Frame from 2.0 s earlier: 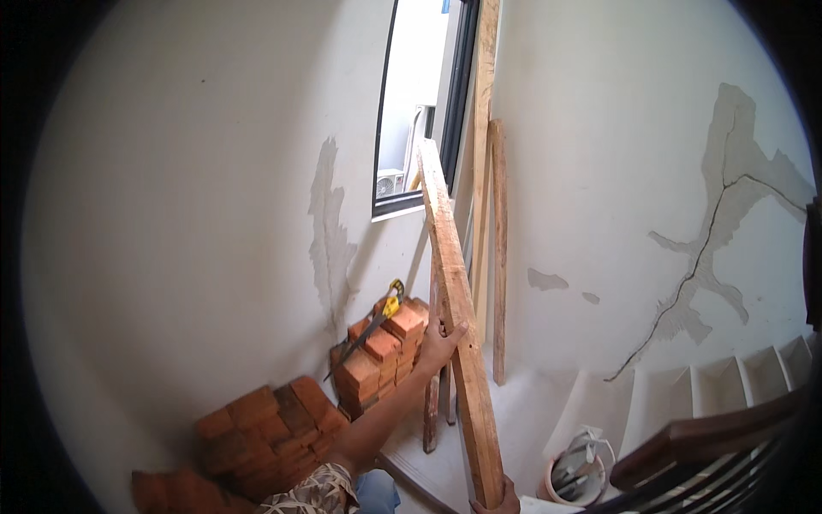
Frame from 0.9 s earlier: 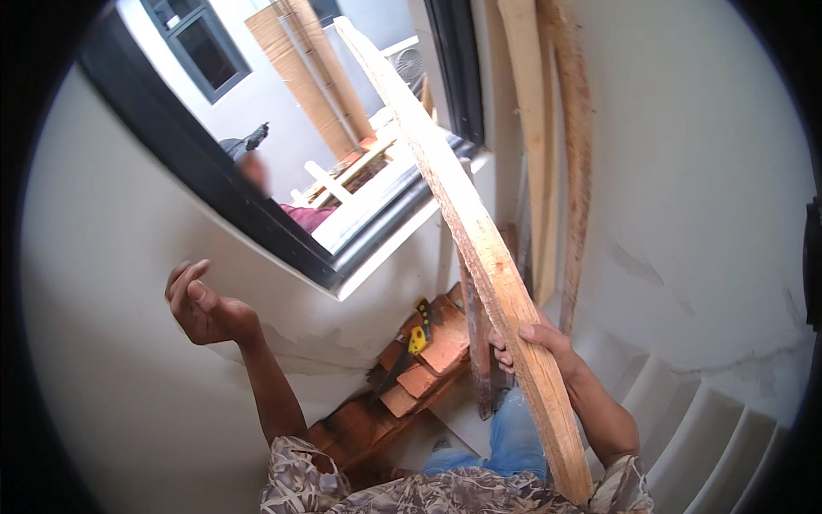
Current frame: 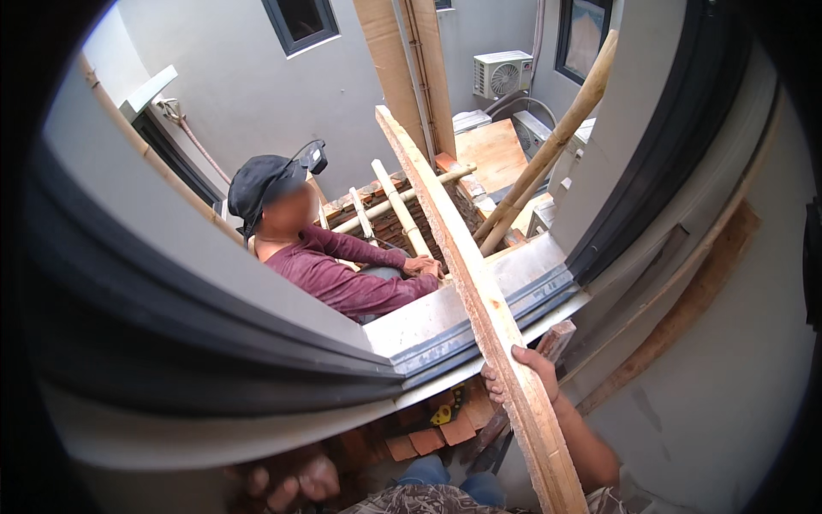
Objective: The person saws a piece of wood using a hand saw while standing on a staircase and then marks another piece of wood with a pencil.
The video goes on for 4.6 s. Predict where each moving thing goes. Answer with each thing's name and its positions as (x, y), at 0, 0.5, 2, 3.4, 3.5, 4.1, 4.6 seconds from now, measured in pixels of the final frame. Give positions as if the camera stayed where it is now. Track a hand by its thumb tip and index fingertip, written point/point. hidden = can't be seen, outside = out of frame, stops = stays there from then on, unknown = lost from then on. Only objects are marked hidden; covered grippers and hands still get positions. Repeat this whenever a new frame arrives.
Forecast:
long pale wooden plank: (478, 289) (471, 276) (453, 286) (383, 232) stops
hand saw with yellow handle: (439, 415) hidden hidden (449, 437) (456, 442) (580, 440) (632, 306)
left hand: (326, 475)/(301, 461) (331, 433)/(307, 405) (309, 463)/(297, 444) outside/(324, 502) outside/(328, 506) (323, 488)/(295, 457) (322, 362)/(299, 352)
right hand: (515, 348)/(485, 351) (499, 331)/(482, 320) (468, 352)/(490, 321) (461, 438)/(462, 432) (468, 445)/(468, 437) (650, 455)/(649, 440) (691, 372)/(683, 366)

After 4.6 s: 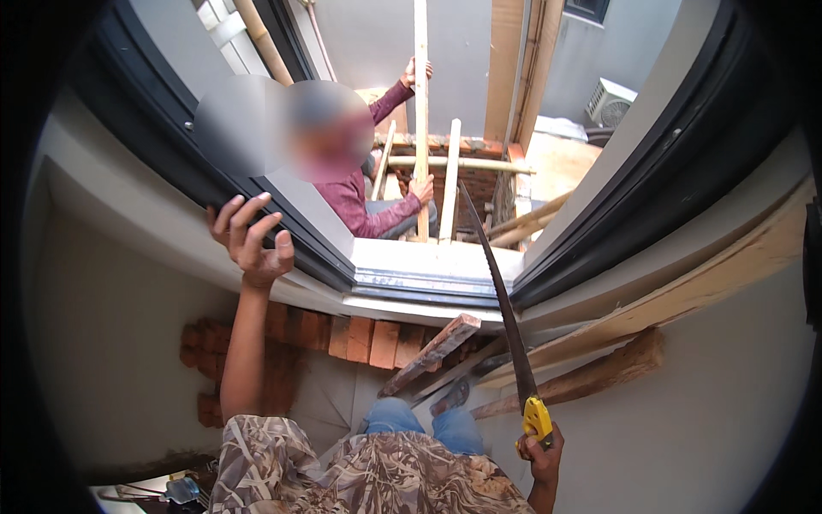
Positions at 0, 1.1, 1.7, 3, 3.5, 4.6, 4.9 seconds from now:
long pale wooden plank: (421, 116) (421, 116) (380, 115) outside outside (327, 475) (321, 490)
hand saw with yellow handle: (516, 347) (529, 376) (538, 380) (420, 457) (372, 472) (312, 426) (368, 494)
left hand: (282, 229)/(276, 219) (398, 112)/(434, 127) (402, 132)/(420, 122) (349, 467)/(370, 453) (362, 454)/(367, 440) (358, 423)/(351, 403) (335, 475)/(332, 456)
right hand: (528, 440)/(530, 431) (540, 471)/(545, 459) (555, 463)/(558, 458) (465, 503)/(469, 496) (427, 510)/(429, 499) (402, 468)/(402, 432) outside/(411, 508)

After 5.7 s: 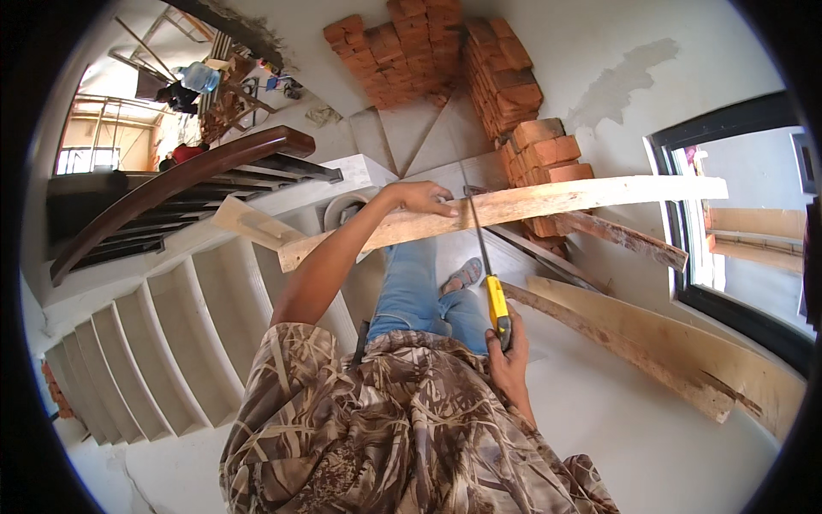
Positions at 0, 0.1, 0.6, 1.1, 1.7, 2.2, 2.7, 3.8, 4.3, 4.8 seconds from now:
long pale wooden plank: (482, 209) (484, 213) (452, 232) (447, 250) (430, 266) (427, 262) (431, 259) (439, 256) stops
hand saw with yellow handle: (485, 257) (479, 257) (424, 279) (396, 323) (393, 296) (392, 305) (395, 312) (398, 251) (395, 327) (401, 314)
left hand: (456, 214)/(448, 202) (453, 219)/(447, 210) (424, 235)/(430, 234) (404, 253)/(408, 259) (402, 283)/(404, 270) (396, 289)/(393, 260) (401, 284)/(395, 257) (405, 283)/(401, 252) (400, 276)/(404, 252) (402, 277)/(404, 253)
right hand: (492, 331)/(503, 304) (490, 332)/(499, 305) (424, 363)/(442, 335) (395, 392)/(420, 366) (394, 352)/(414, 334) (391, 368)/(413, 351) (394, 368)/(412, 350) (401, 308)/(416, 296) (390, 391)/(407, 370) (395, 370)/(414, 351)

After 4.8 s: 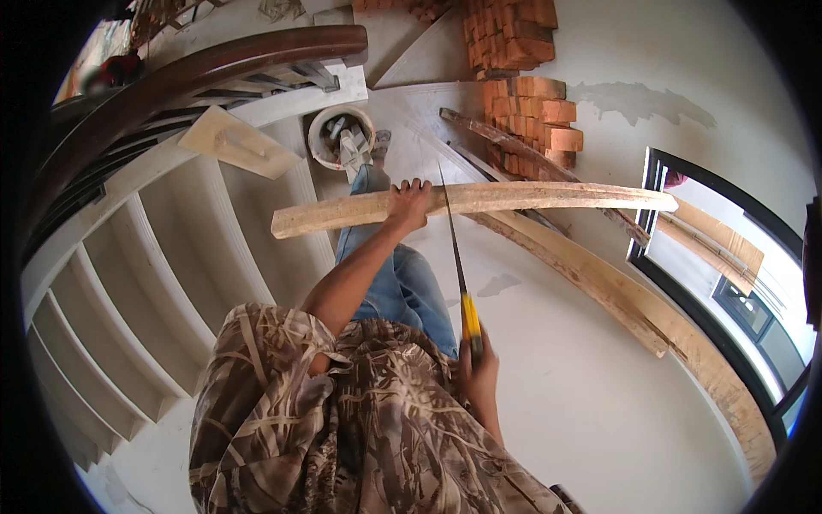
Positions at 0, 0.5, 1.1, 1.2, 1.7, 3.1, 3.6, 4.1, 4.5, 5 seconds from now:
hand saw with yellow handle: (460, 270) (452, 214) (452, 252) (458, 289) (455, 245) (453, 189) (452, 208) (447, 200) (455, 266) (460, 290)
right hand: (462, 325)/(473, 305) (453, 281)/(466, 261) (455, 314)/(467, 296) (458, 350)/(470, 329) (459, 297)/(467, 280) (453, 245)/(462, 231) (449, 267)/(461, 249) (446, 239)/(456, 226) (459, 322)/(467, 302) (468, 344)/(471, 323)

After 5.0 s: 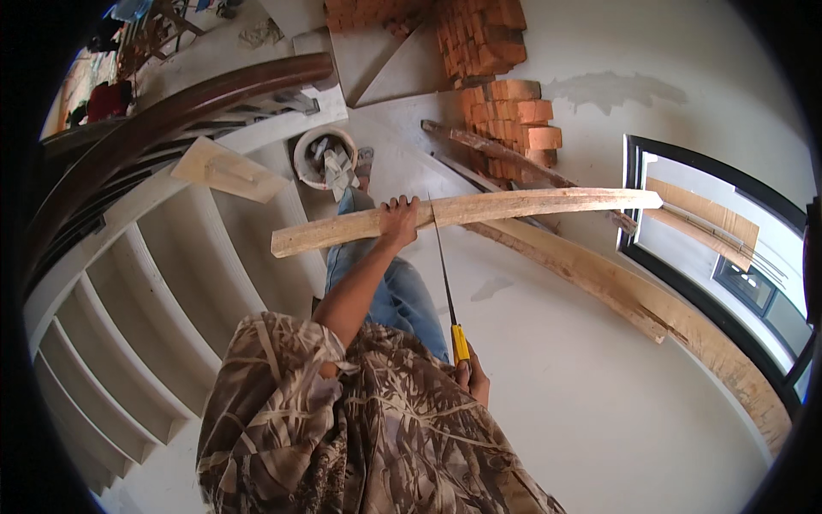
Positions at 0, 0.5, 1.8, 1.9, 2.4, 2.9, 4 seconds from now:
hand saw with yellow handle: (448, 296) (443, 264) (447, 246) (442, 216) (444, 260) (456, 304) (446, 250)
right hand: (460, 347)/(462, 327) (453, 303)/(459, 286) (457, 295)/(462, 280) (452, 267)/(456, 255) (461, 316)/(461, 303) (467, 348)/(466, 331) (456, 300)/(460, 286)

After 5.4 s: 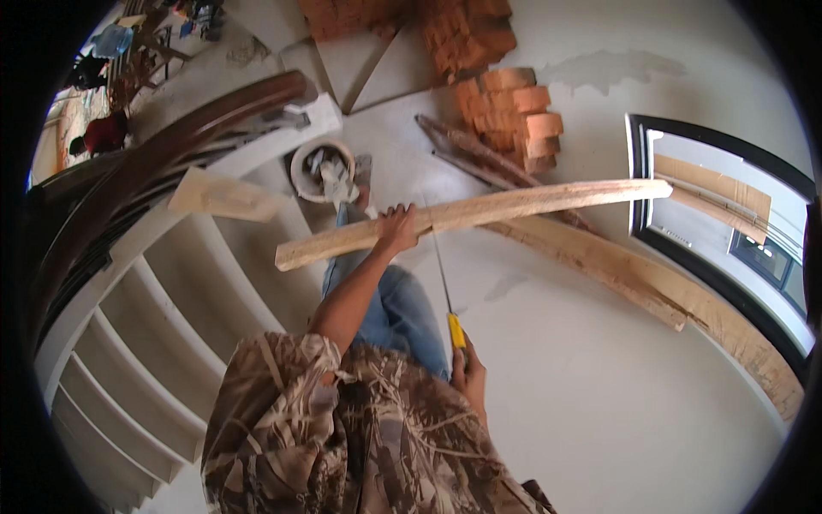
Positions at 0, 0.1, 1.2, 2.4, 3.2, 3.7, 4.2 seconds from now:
hand saw with yellow handle: (446, 289) (448, 287) (426, 202) (443, 281) (439, 248) (449, 294) (446, 274)
right hand: (456, 340)/(463, 319) (458, 341)/(466, 321) (440, 243)/(445, 229) (457, 339)/(463, 320) (445, 292)/(454, 276) (455, 358)/(465, 338) (451, 323)/(461, 308)

